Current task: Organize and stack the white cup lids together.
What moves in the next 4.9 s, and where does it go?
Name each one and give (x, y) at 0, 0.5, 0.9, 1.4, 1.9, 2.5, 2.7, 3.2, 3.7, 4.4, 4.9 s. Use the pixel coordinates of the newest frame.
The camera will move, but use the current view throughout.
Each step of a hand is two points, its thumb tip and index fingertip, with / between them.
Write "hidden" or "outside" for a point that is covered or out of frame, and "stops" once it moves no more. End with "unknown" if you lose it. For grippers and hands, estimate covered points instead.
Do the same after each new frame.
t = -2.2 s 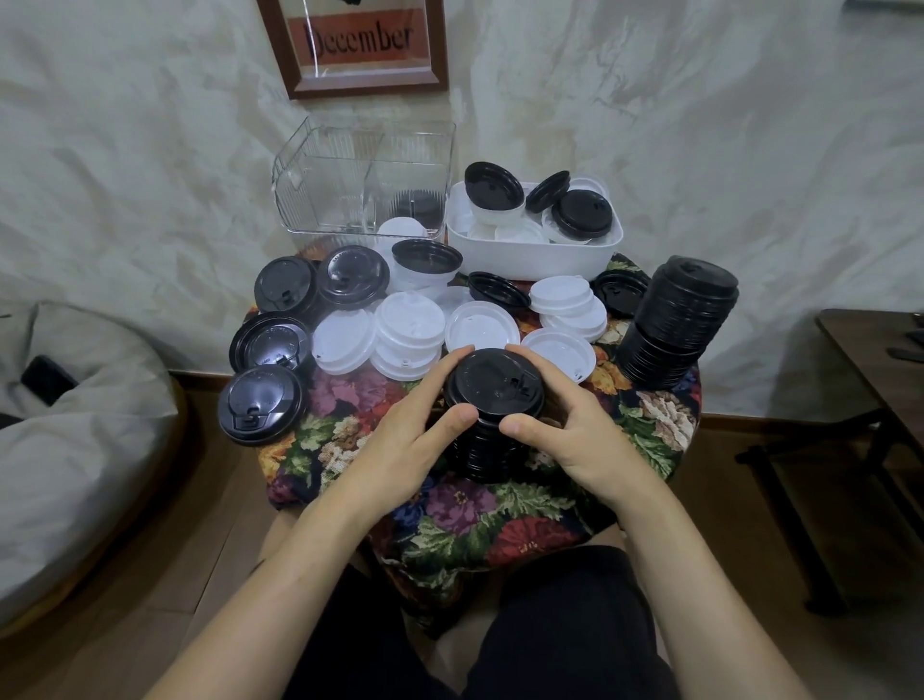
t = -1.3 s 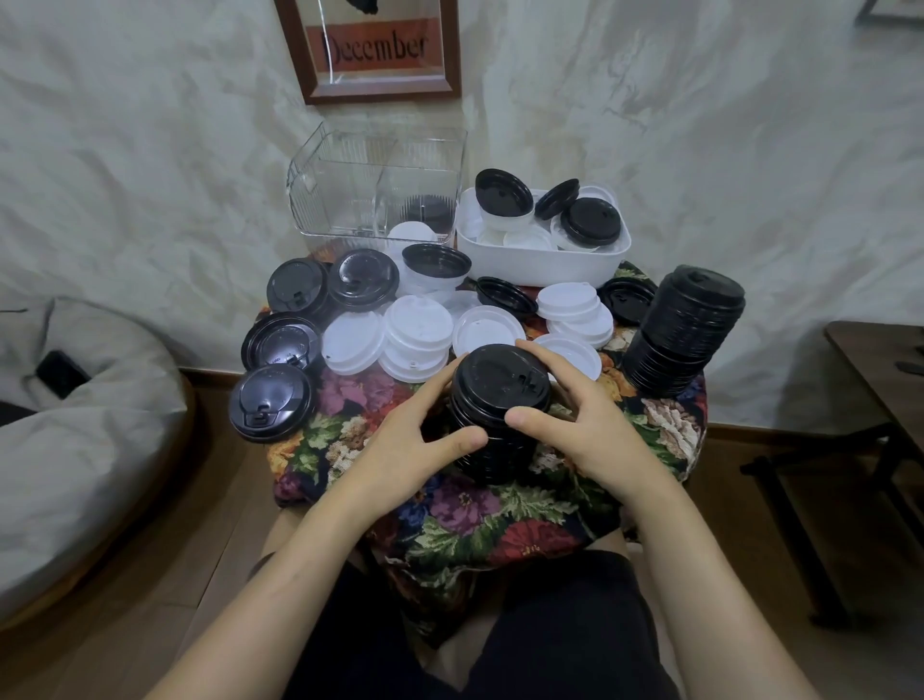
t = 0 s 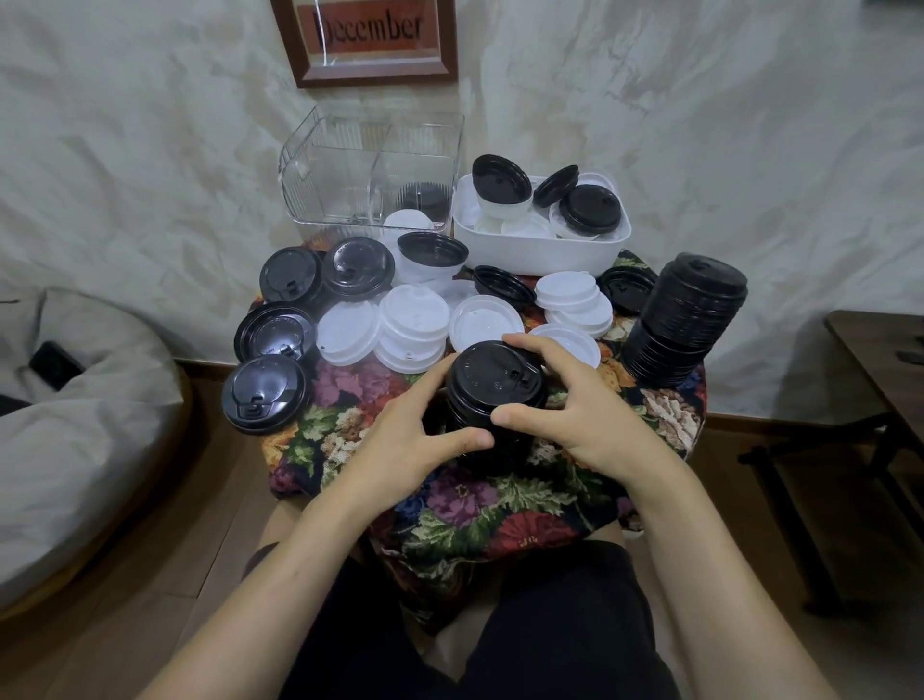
stack of black cup lids: (494, 410) (494, 408) (486, 407) (452, 408) (452, 407) (458, 421) (456, 426) (455, 428) (454, 428) stops
black cup lid: (266, 391) (266, 391) (266, 391) (266, 391) (273, 386) (445, 361) (447, 363) (454, 370) (454, 371) stops
left hand: (496, 433)/(478, 349) (470, 397)/(472, 342) (415, 406)/(414, 367) (340, 394)/(344, 380) (310, 395)/(277, 360) (463, 387)/(469, 336) (460, 393)/(458, 334) (456, 403)/(455, 332) (457, 406)/(443, 331) (449, 395)/(433, 317) (450, 411)/(437, 336)
right hand: (495, 416)/(502, 342) (492, 416)/(507, 343) (478, 414)/(497, 339) (447, 410)/(462, 341) (451, 412)/(463, 341) (456, 419)/(462, 343) (448, 423)/(471, 332) (460, 392)/(469, 332) (459, 406)/(467, 338) (460, 416)/(465, 338) (453, 417)/(466, 333)

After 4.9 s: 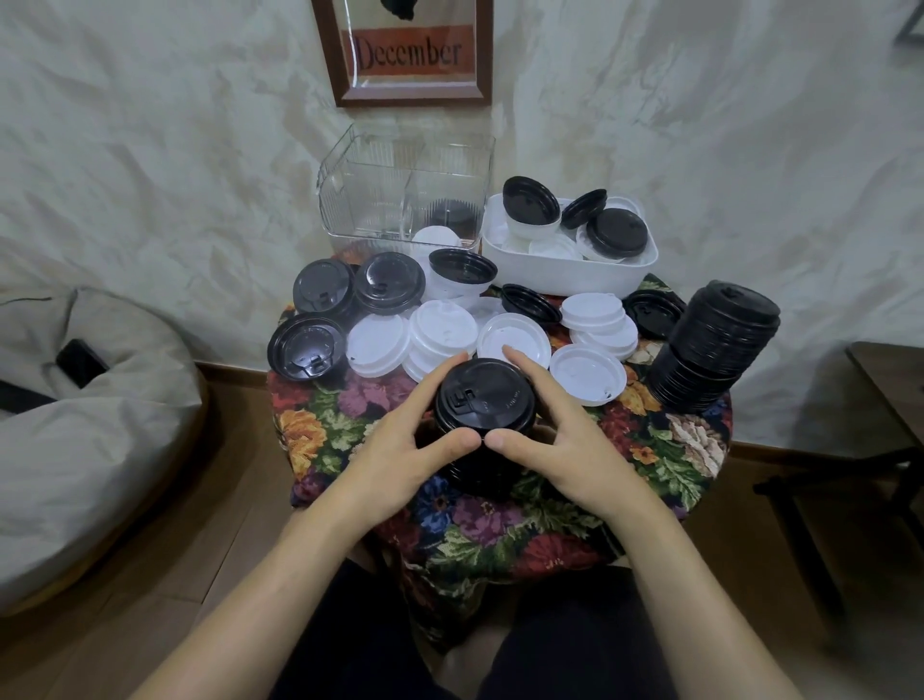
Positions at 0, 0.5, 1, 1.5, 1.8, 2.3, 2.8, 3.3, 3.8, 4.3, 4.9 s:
stack of black cup lids: (482, 452) (484, 436) (483, 433) (484, 432) (484, 432) (487, 438) (486, 441) (485, 445) stops
black cup lid: (306, 346) (306, 346) (306, 342) (423, 323) (422, 325) (471, 363) (485, 376) (485, 381) (490, 386) stops
left hand: (483, 429)/(470, 353) (421, 386)/(417, 356) (316, 386)/(316, 369) (407, 347)/(409, 342) (390, 333)/(393, 319) (433, 356)/(445, 324) (443, 370)/(467, 342) (485, 409)/(473, 340) (472, 408)/(489, 345) (481, 407)/(486, 350) (478, 403)/(490, 353)

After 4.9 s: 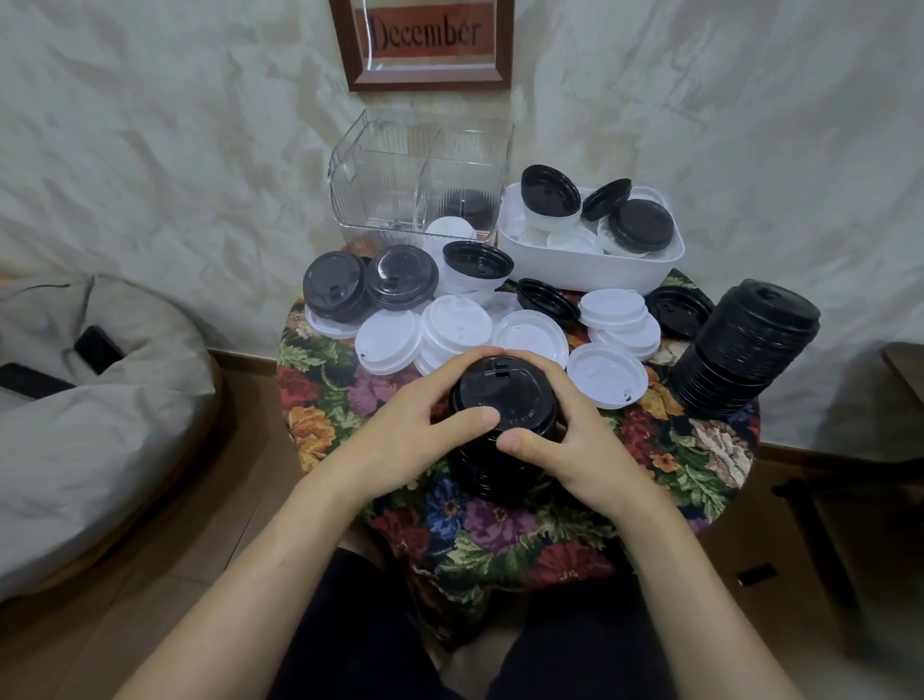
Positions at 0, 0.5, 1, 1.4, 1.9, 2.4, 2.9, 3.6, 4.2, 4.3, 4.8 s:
stack of black cup lids: (500, 456) (498, 454) (500, 440) (500, 435) (500, 455) stops
black cup lid: (401, 276) (401, 276) (401, 276) (409, 264) (493, 380) (498, 385) (503, 390) (507, 394) stops
left hand: (492, 407)/(506, 354) (492, 399)/(498, 356) (417, 293)/(392, 251) (433, 286)/(400, 241) (498, 420)/(507, 355) (508, 408)/(519, 356) (508, 422)/(504, 350) (523, 438)/(503, 352) (526, 441)/(504, 352) (526, 438)/(503, 348) (527, 424)/(507, 342)
right hand: (493, 437)/(499, 356) (482, 444)/(494, 362) (483, 445)/(497, 363) (482, 444)/(498, 360) (484, 440)/(500, 357) (484, 442)/(502, 357) (501, 431)/(510, 350) (509, 424)/(512, 358) (511, 423)/(517, 344) (514, 423)/(512, 353) (518, 421)/(515, 356)

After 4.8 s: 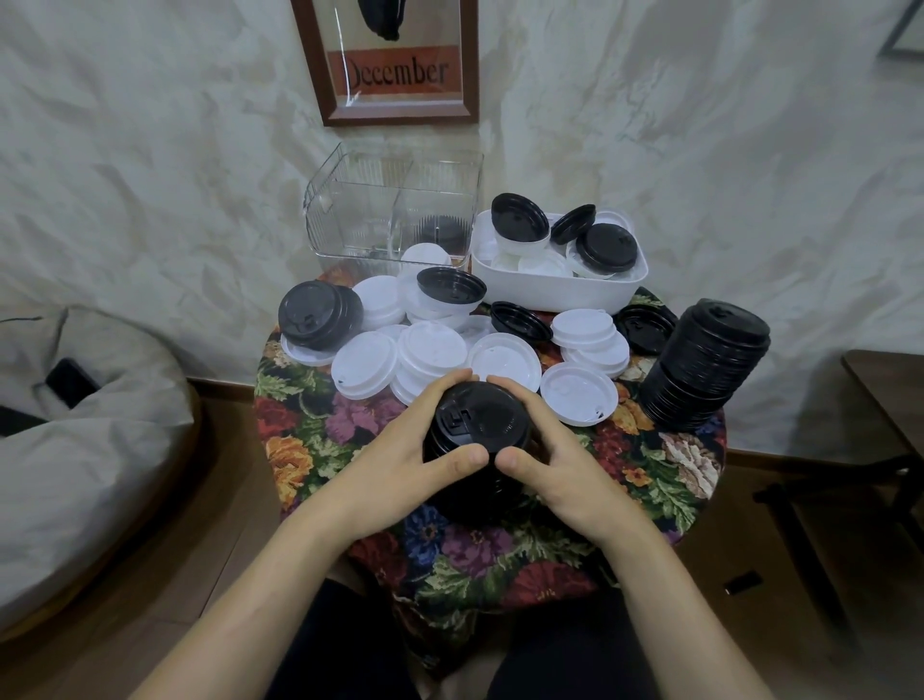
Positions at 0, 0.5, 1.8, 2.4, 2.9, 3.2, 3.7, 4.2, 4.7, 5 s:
black cup lid: (310, 312) (310, 312) (310, 313) (407, 339) (463, 411) (466, 416) stops
left hand: (494, 447)/(477, 367) (494, 454)/(474, 377) (333, 331)/(298, 293) (415, 364)/(407, 312) (473, 450)/(479, 382) (478, 451)/(483, 383) (459, 433)/(473, 383) (472, 445)/(459, 375) (492, 484)/(462, 371) (493, 478)/(460, 366)
right hand: (488, 445)/(486, 379) (483, 445)/(483, 379) (468, 463)/(477, 384) (470, 463)/(479, 382) (470, 465)/(478, 382) (477, 472)/(496, 367) (476, 468)/(487, 377) (487, 443)/(486, 374) (481, 450)/(489, 366) (475, 455)/(483, 372)

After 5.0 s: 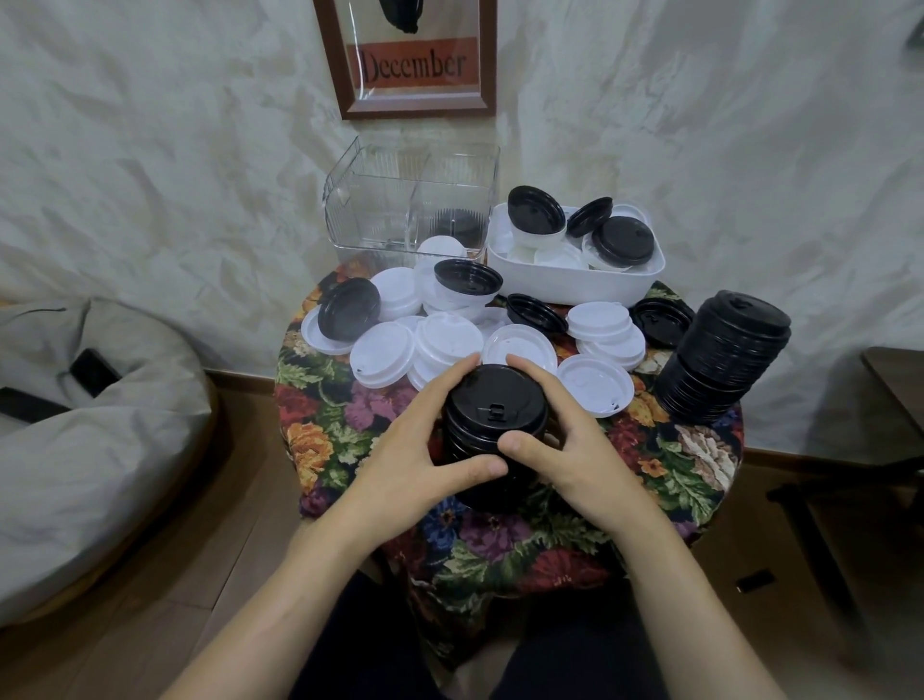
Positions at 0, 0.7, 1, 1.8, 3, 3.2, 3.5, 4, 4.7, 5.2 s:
black cup lid: (497, 401) (495, 401) (495, 403) (493, 407) (495, 406) (497, 414) (508, 418) hidden hidden hidden
black cup lid: (348, 309) (348, 309) (348, 309) (348, 309) (461, 317) (472, 361) (462, 383) (488, 396) (495, 398) (500, 400)
left hand: (512, 464)/(480, 354) (495, 430)/(478, 354) (495, 435)/(474, 364) (415, 362)/(418, 339) (413, 313)/(420, 312) (426, 348)/(443, 326) (463, 360)/(462, 334) (483, 366)/(484, 355) (502, 420)/(497, 361) (507, 445)/(491, 363)
right hand: (495, 441)/(502, 361) (501, 441)/(495, 367) (502, 446)/(496, 368) (478, 453)/(493, 367) (482, 450)/(494, 365) (482, 450)/(494, 365) (482, 451)/(494, 366) (480, 455)/(492, 364) (502, 424)/(499, 362) (499, 431)/(504, 361)

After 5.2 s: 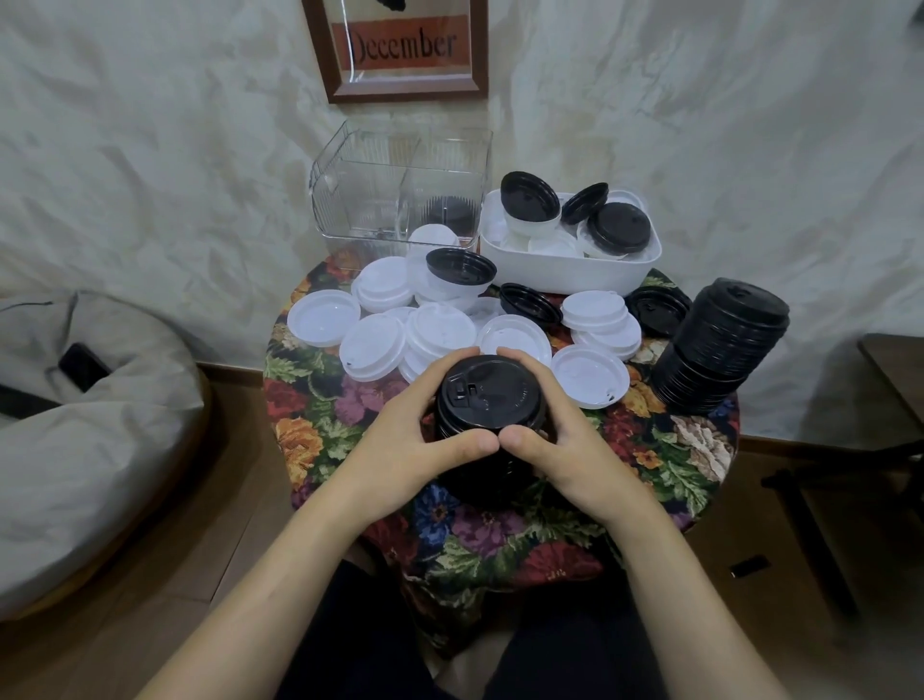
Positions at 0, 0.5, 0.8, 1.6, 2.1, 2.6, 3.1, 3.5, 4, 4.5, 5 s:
stack of black cup lids: (488, 450) (488, 453) (488, 454) (525, 426) (527, 424) (526, 424) (524, 431) stops
black cup lid: (491, 394) (492, 399) (491, 398) (532, 378) (535, 377) (533, 377) hidden hidden hidden hidden hidden
black cup lid: (461, 266) (461, 266) (461, 266) (461, 266) (466, 266) (494, 276) (524, 360) (535, 371) (532, 374) stops
left hand: (499, 440)/(482, 355) (506, 446)/(485, 357) (499, 447)/(479, 360) (474, 304)/(477, 283) (456, 286)/(456, 279) (464, 270)/(467, 268) (501, 338)/(513, 315) (525, 362)/(529, 329) (530, 367)/(533, 329) (533, 403)/(529, 337) (530, 409)/(526, 342)
right hand: (489, 426)/(496, 353) (494, 434)/(497, 360) (493, 436)/(495, 357) (527, 416)/(534, 347) (528, 408)/(538, 342) (532, 407)/(541, 341) (528, 404)/(538, 339) (536, 419)/(544, 336) (533, 404)/(537, 341) (529, 414)/(538, 343) (523, 415)/(529, 342)

